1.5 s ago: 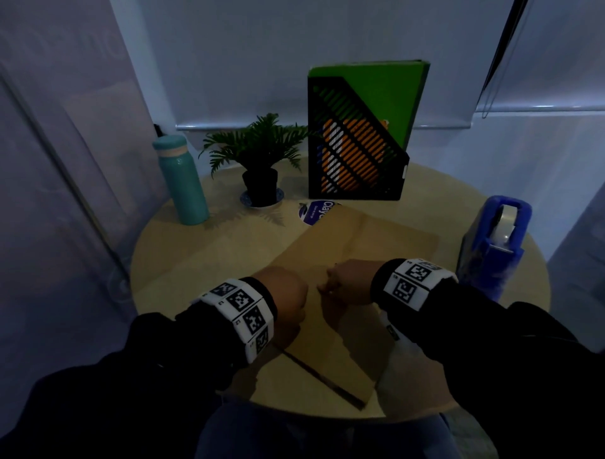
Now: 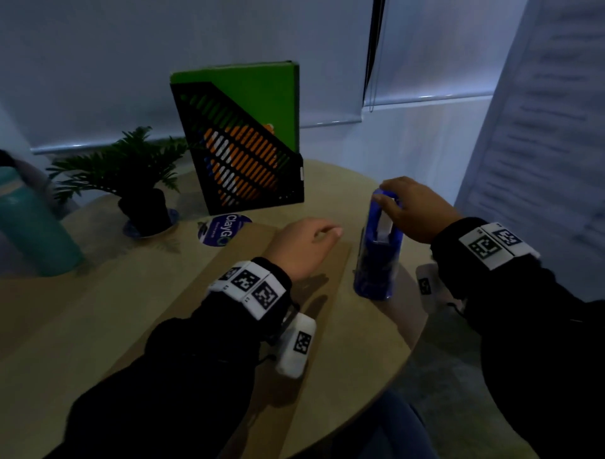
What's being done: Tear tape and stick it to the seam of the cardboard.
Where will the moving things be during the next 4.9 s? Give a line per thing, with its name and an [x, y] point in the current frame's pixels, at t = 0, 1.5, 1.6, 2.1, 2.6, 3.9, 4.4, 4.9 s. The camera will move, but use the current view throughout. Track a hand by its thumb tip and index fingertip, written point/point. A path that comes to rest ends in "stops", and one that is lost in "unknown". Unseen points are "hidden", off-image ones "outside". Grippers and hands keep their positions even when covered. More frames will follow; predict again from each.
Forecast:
strip of clear tape: hidden hidden hidden hidden hidden [379, 250] [378, 251] [373, 262]
left hand: [340, 228]/[340, 225] [372, 230]/[386, 242] [376, 226]/[387, 241] [390, 219]/[387, 231] [382, 234]/[381, 243] [375, 253]/[373, 266] [374, 254]/[370, 269] [373, 263]/[363, 275]
right hand: [375, 196]/[381, 189] [381, 196]/[408, 224] [382, 195]/[408, 223] [383, 193]/[407, 220] [377, 194]/[405, 220] [379, 194]/[405, 219] [378, 195]/[408, 222] [379, 193]/[408, 226]

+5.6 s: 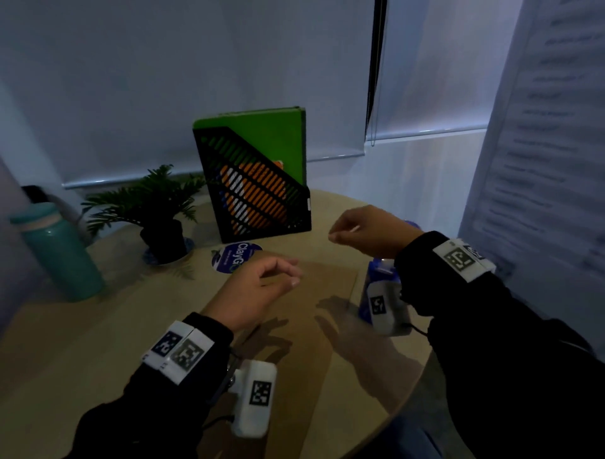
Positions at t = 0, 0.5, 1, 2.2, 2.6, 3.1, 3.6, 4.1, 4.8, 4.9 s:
strip of clear tape: [298, 274] [255, 284] [216, 285] [256, 308] [253, 318] [251, 325] [248, 331] [251, 331] stops
left hand: [297, 279]/[300, 280] [247, 300]/[254, 294] [214, 306]/[221, 298] [219, 326]/[235, 324] [218, 334]/[239, 336] [220, 338]/[240, 335] [224, 336]/[241, 331] [228, 336]/[240, 331] [229, 336]/[240, 334] [234, 336]/[240, 335]
right hand: [331, 235]/[332, 235] [258, 275]/[254, 285] [216, 278]/[222, 283] [255, 296]/[267, 302] [265, 298]/[265, 308] [255, 315]/[259, 312] [251, 318]/[262, 324] [248, 320]/[260, 328] stops

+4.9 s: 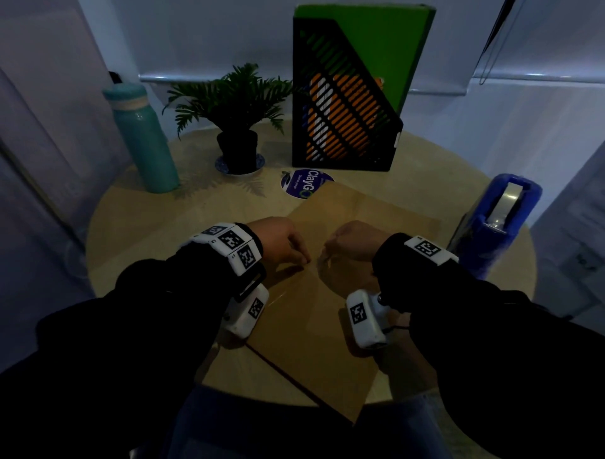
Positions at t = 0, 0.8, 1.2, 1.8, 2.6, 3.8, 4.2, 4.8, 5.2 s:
left hand: [305, 259]/[309, 259] [313, 264]/[307, 258] [313, 264]/[306, 259] [314, 268]/[306, 261] [313, 269]/[305, 263] [302, 268]/[303, 261] [301, 269]/[302, 262] [300, 265]/[303, 259] [289, 272]/[298, 251]

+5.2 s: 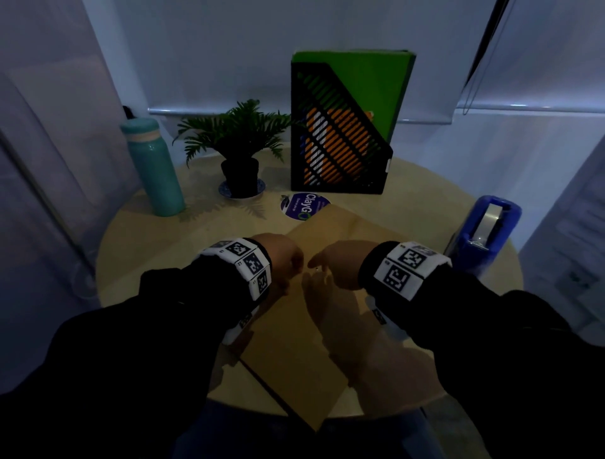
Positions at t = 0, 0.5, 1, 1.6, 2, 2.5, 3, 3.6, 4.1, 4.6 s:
flat brown cardboard: [310, 293] [317, 296] [318, 296] [315, 295] [315, 295] [314, 297] [298, 319] [315, 277] stops
left hand: [289, 289]/[297, 269] [292, 306]/[282, 301] [292, 305]/[282, 300] [289, 301]/[277, 303] [291, 301]/[290, 295] [289, 299]/[282, 295] [283, 273]/[286, 281] [358, 213]/[359, 219] [474, 224]/[462, 230] [465, 231]/[468, 244]
right hand: [328, 269]/[310, 257] [333, 299]/[317, 277] [324, 302]/[308, 279] [342, 286]/[320, 275] [338, 288]/[325, 276] [331, 290]/[326, 282] [311, 302]/[316, 301] [391, 216]/[386, 204] [463, 209]/[476, 201] [488, 196]/[502, 225]

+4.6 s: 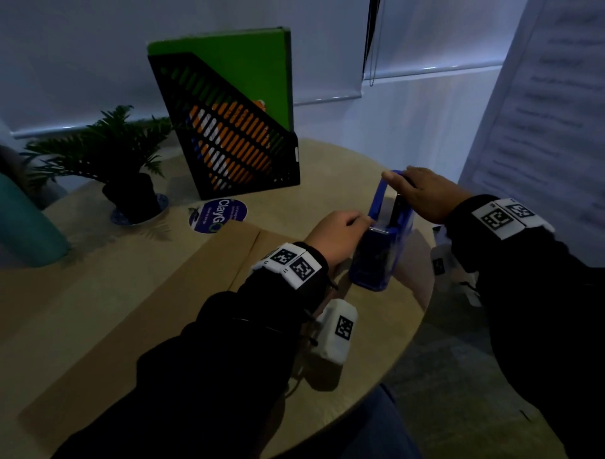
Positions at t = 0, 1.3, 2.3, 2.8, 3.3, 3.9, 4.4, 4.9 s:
strip of clear tape: hidden hidden hidden [380, 229] [381, 234] [380, 237] [378, 247] [289, 218]
left hand: [366, 217]/[374, 228] [388, 213]/[390, 226] [381, 214]/[385, 230] [380, 223]/[384, 240] [384, 234]/[382, 247] [381, 240]/[373, 258] [379, 248]/[368, 260] [272, 194]/[299, 233]
right hand: [384, 174]/[405, 199] [374, 174]/[405, 188] [373, 169]/[403, 198] [371, 170]/[406, 202] [371, 170]/[400, 195] [373, 171]/[401, 196] [372, 171]/[404, 196] [349, 166]/[374, 154]

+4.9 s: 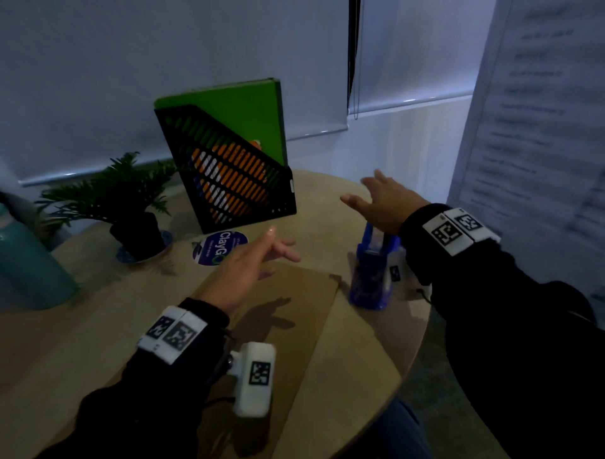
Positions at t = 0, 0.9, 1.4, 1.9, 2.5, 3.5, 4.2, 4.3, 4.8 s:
strip of clear tape: [291, 247] [200, 271] [187, 280] [182, 284] [237, 300] [230, 332] [220, 343] stops
left hand: [274, 226]/[300, 260] [167, 256]/[213, 288] [155, 264]/[202, 287] [167, 283]/[187, 285] [208, 344]/[219, 326] [193, 360]/[217, 331] [193, 351]/[211, 339] [196, 349]/[210, 339] [206, 341]/[208, 336]
right hand: [342, 196]/[364, 184] [198, 271]/[209, 278] [183, 274]/[190, 274] [181, 273]/[189, 274] [235, 286]/[243, 294] [235, 312]/[235, 323] [217, 327]/[232, 330] [217, 328]/[231, 333] [218, 333]/[231, 340]

